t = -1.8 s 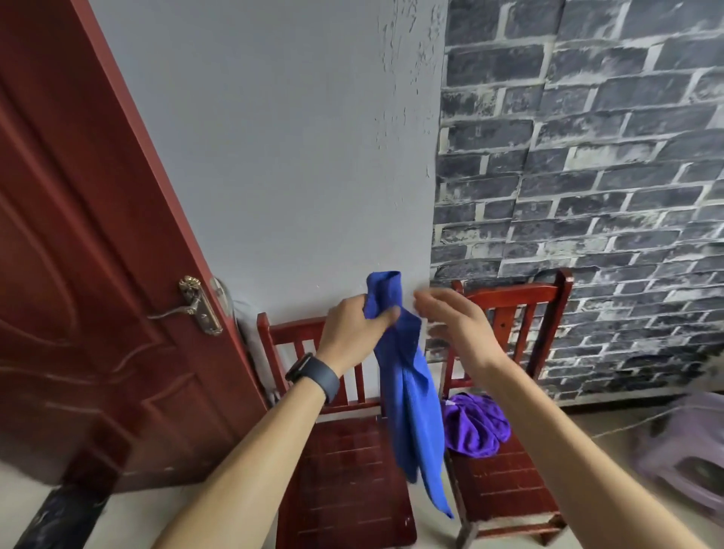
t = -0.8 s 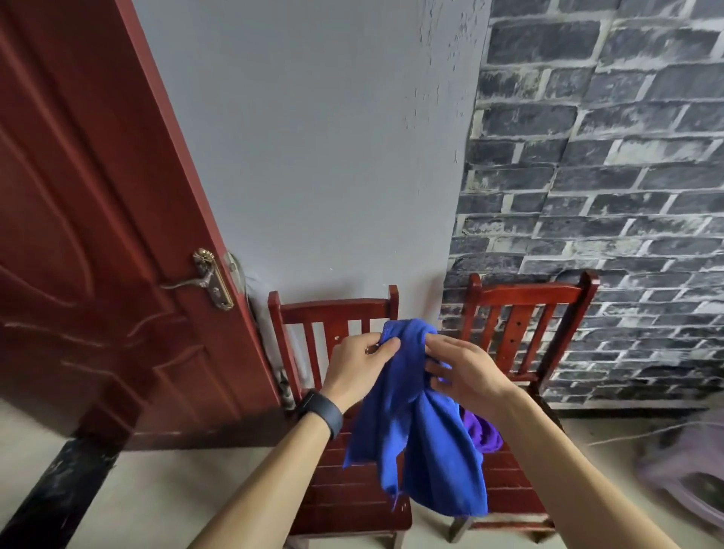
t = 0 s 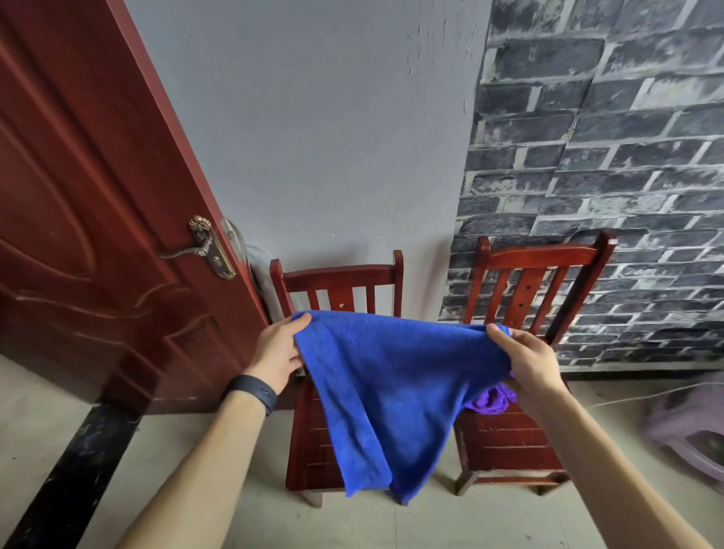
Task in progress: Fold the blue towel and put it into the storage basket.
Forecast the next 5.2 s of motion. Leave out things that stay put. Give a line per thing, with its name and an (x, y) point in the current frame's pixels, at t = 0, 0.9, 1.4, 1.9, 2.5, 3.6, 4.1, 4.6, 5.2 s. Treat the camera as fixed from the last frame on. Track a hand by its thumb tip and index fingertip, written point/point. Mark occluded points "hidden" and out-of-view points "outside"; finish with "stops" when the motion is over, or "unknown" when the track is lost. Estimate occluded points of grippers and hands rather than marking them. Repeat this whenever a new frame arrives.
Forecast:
blue towel: (394, 391) (348, 399) (315, 390) (328, 465) (345, 420) (352, 416) stops
left hand: (313, 318)/(317, 317) (260, 340)/(256, 343) (243, 378)/(244, 379) (247, 457)/(249, 453) (289, 394)/(285, 399) (299, 469)/(297, 469) (307, 478)/(311, 476) (301, 476)/(295, 477) (295, 470)/(298, 472)
right hand: (485, 326)/(485, 341) (424, 349)/(430, 359) (419, 370)/(411, 356) (422, 462)/(415, 452) (404, 388)/(401, 388) (407, 468)/(413, 468) (412, 465)/(414, 470) (404, 470)/(414, 474) (414, 456)/(416, 458)

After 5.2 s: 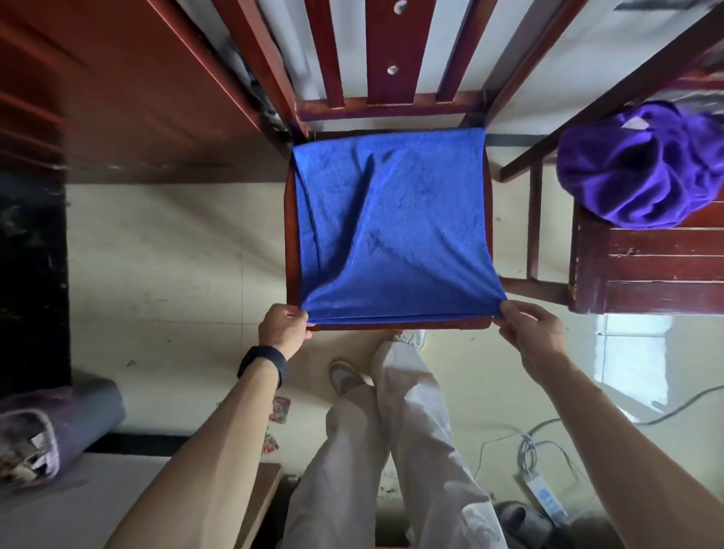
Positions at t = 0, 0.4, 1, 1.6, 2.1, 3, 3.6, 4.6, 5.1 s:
blue towel: (396, 229) (397, 269) (402, 519) (414, 417) (395, 446) (380, 379) (406, 116) (389, 282) (387, 274)
left hand: (301, 312)/(307, 318) (255, 320)/(251, 323) (134, 432)/(179, 410) (33, 366)/(59, 353) (97, 436)/(114, 361) (72, 333)/(63, 334) (115, 88)/(106, 118) (282, 288)/(280, 289) (295, 234)/(292, 236)
right hand: (503, 304)/(506, 307) (568, 303)/(573, 306) outside/(695, 423) outside outside outside (722, 157)/outside (507, 300)/(506, 299) (487, 234)/(485, 239)

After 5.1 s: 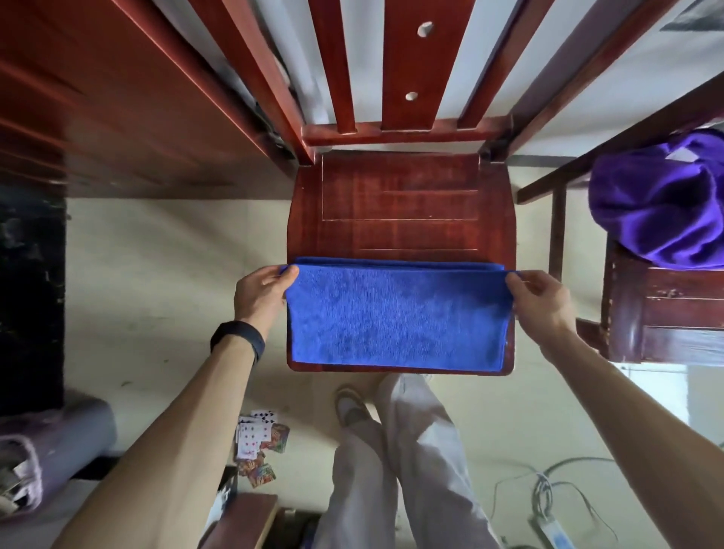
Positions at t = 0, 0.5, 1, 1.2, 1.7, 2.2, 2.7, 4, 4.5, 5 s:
blue towel: (398, 315) (398, 310) (398, 310) (398, 308) (414, 268) (419, 266) (417, 303) (419, 286) stops
left hand: (298, 268)/(295, 270) (303, 253)/(299, 260) (367, 309)/(348, 271) (357, 301)/(338, 264) (420, 238)/(451, 208) (381, 358)/(370, 362) (368, 390)/(349, 388) (372, 232)/(367, 252) (375, 225)/(364, 247) (404, 282)/(399, 242)
right hand: (511, 273)/(508, 277) (506, 264)/(504, 273) (434, 306)/(445, 276) (447, 300)/(464, 266) (451, 364)/(466, 338) (460, 369)/(465, 369) (478, 400)/(484, 400) (478, 239)/(474, 259) (469, 229)/(473, 254) (438, 277)/(449, 254)

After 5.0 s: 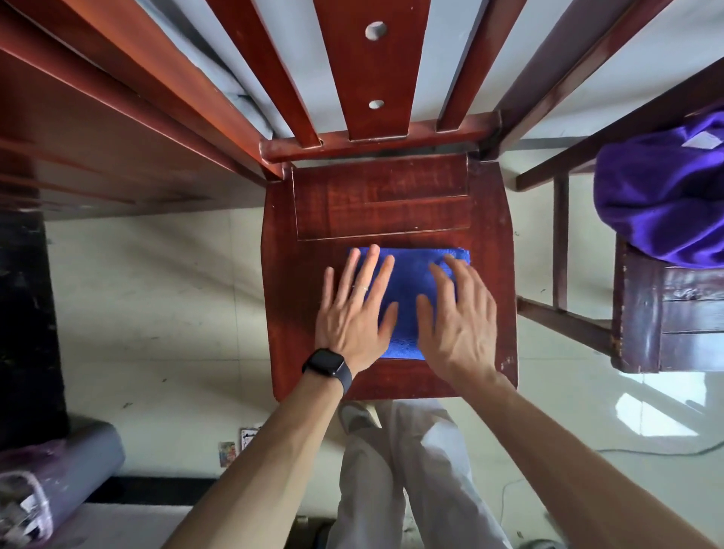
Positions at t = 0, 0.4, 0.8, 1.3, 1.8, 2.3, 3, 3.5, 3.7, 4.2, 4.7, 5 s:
blue towel: (408, 303) (405, 304) (405, 307) (413, 310) (609, 499) hidden hidden hidden hidden hidden hidden hidden
left hand: (390, 305)/(382, 260) (387, 309)/(370, 262) (353, 291)/(332, 285) (360, 300)/(351, 293) (433, 351)/(445, 324) unknown
right hand: (428, 298)/(439, 270) (421, 302)/(449, 263) (454, 304)/(474, 293) (450, 320)/(460, 305) (647, 464)/(666, 383) unknown

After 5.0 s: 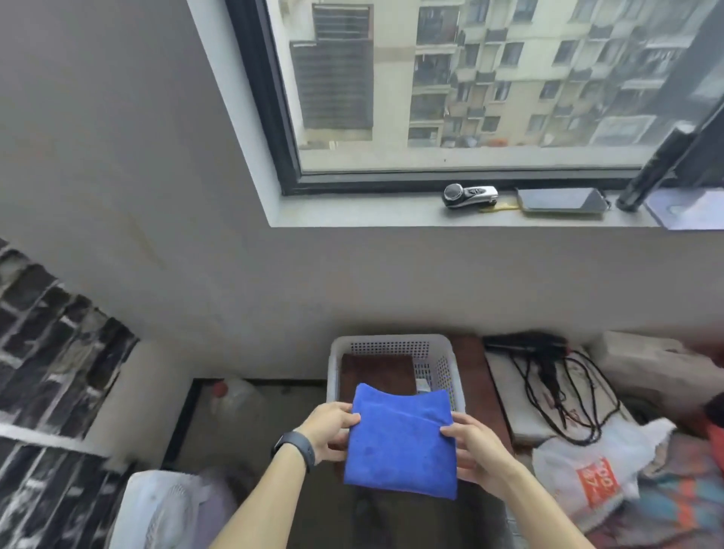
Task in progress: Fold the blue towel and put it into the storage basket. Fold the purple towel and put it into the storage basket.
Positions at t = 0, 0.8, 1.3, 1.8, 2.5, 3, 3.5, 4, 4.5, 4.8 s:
blue towel: (402, 441) (378, 372) (377, 368) (373, 372) (381, 373) (397, 386) hidden hidden hidden hidden
left hand: (357, 421)/(368, 416) (347, 368)/(344, 361) (370, 384)/(365, 360) (369, 386)/(360, 358) (367, 374)/(361, 356) (256, 482)/(224, 455) unknown
right hand: (443, 438)/(437, 419) (408, 375)/(410, 360) (392, 383)/(398, 363) (387, 385)/(392, 362) (398, 383)/(391, 363) (313, 407)/(294, 396) unknown

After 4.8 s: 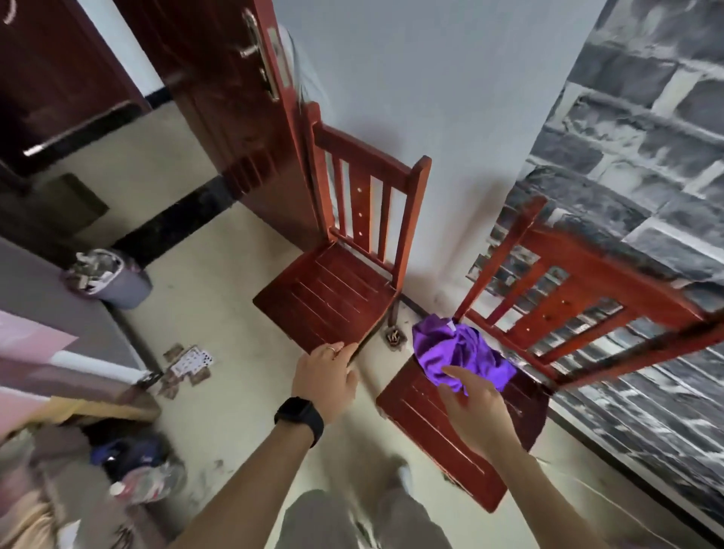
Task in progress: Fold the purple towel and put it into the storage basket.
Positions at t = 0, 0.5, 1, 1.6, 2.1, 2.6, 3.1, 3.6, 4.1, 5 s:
purple towel: (458, 353) (458, 353) (461, 363) (418, 354) (398, 329) (388, 305) (395, 316) (409, 329) (407, 291) (390, 285)
left hand: (353, 369)/(354, 341) (354, 326)/(364, 314) (349, 336)/(359, 319) (379, 340)/(397, 327) (372, 260)/(372, 255) (437, 254)/(447, 250) (413, 260)/(411, 221) (378, 189)/(395, 189) (406, 153)/(412, 156) (380, 154)/(400, 148)
right hand: (441, 388)/(442, 373) (417, 353)/(427, 354) (426, 351)/(445, 359) (420, 335)/(421, 333) (428, 323)/(440, 342) (375, 280)/(388, 309) (456, 299)/(455, 300) (482, 320)/(493, 326) (492, 262)/(493, 259) (436, 170)/(449, 165)

